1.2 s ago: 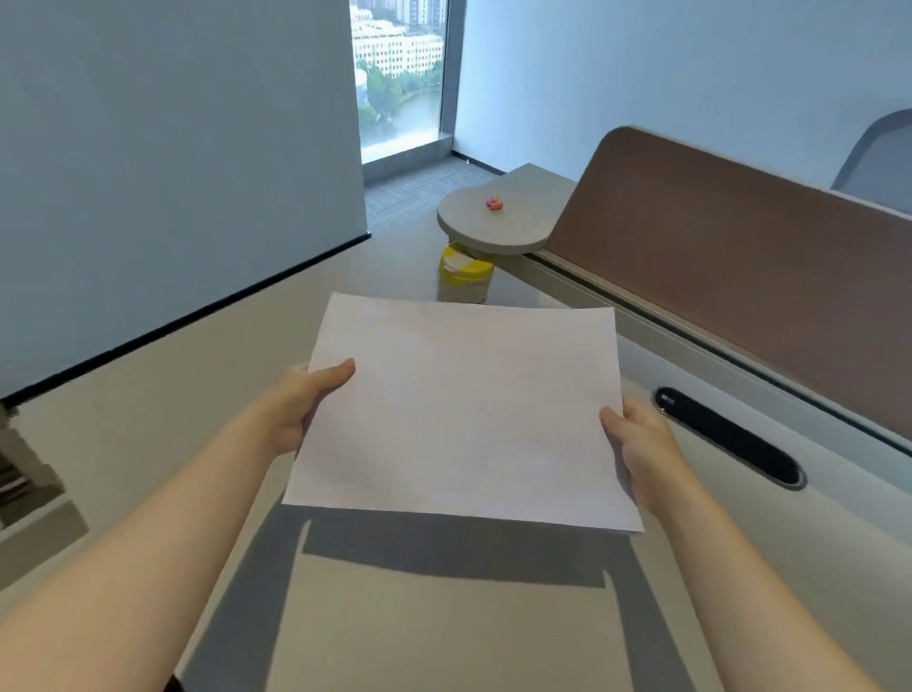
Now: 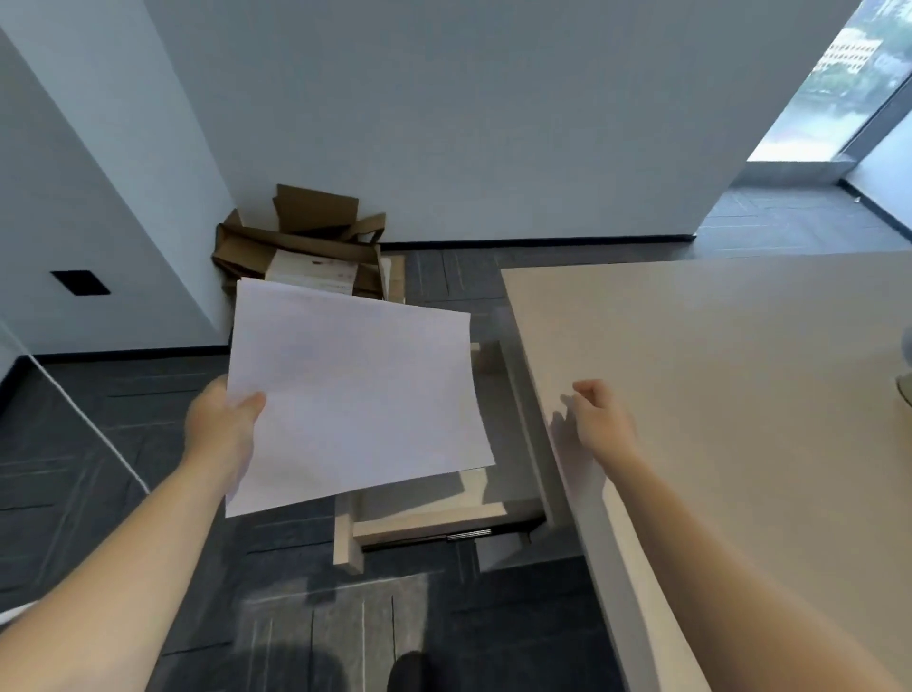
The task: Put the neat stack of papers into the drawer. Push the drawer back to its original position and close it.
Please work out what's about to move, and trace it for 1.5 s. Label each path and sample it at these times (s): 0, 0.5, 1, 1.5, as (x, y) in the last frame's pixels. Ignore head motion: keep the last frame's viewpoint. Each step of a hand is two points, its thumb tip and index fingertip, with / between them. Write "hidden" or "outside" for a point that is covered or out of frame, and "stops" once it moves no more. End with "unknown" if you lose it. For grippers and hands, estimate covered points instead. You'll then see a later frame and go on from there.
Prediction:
stack of white papers: (356, 392) (438, 430) (466, 441) (456, 448)
left hand: (262, 393)/(259, 378) (383, 418)/(379, 413) (438, 431)/(420, 425) (395, 444)/(339, 415)

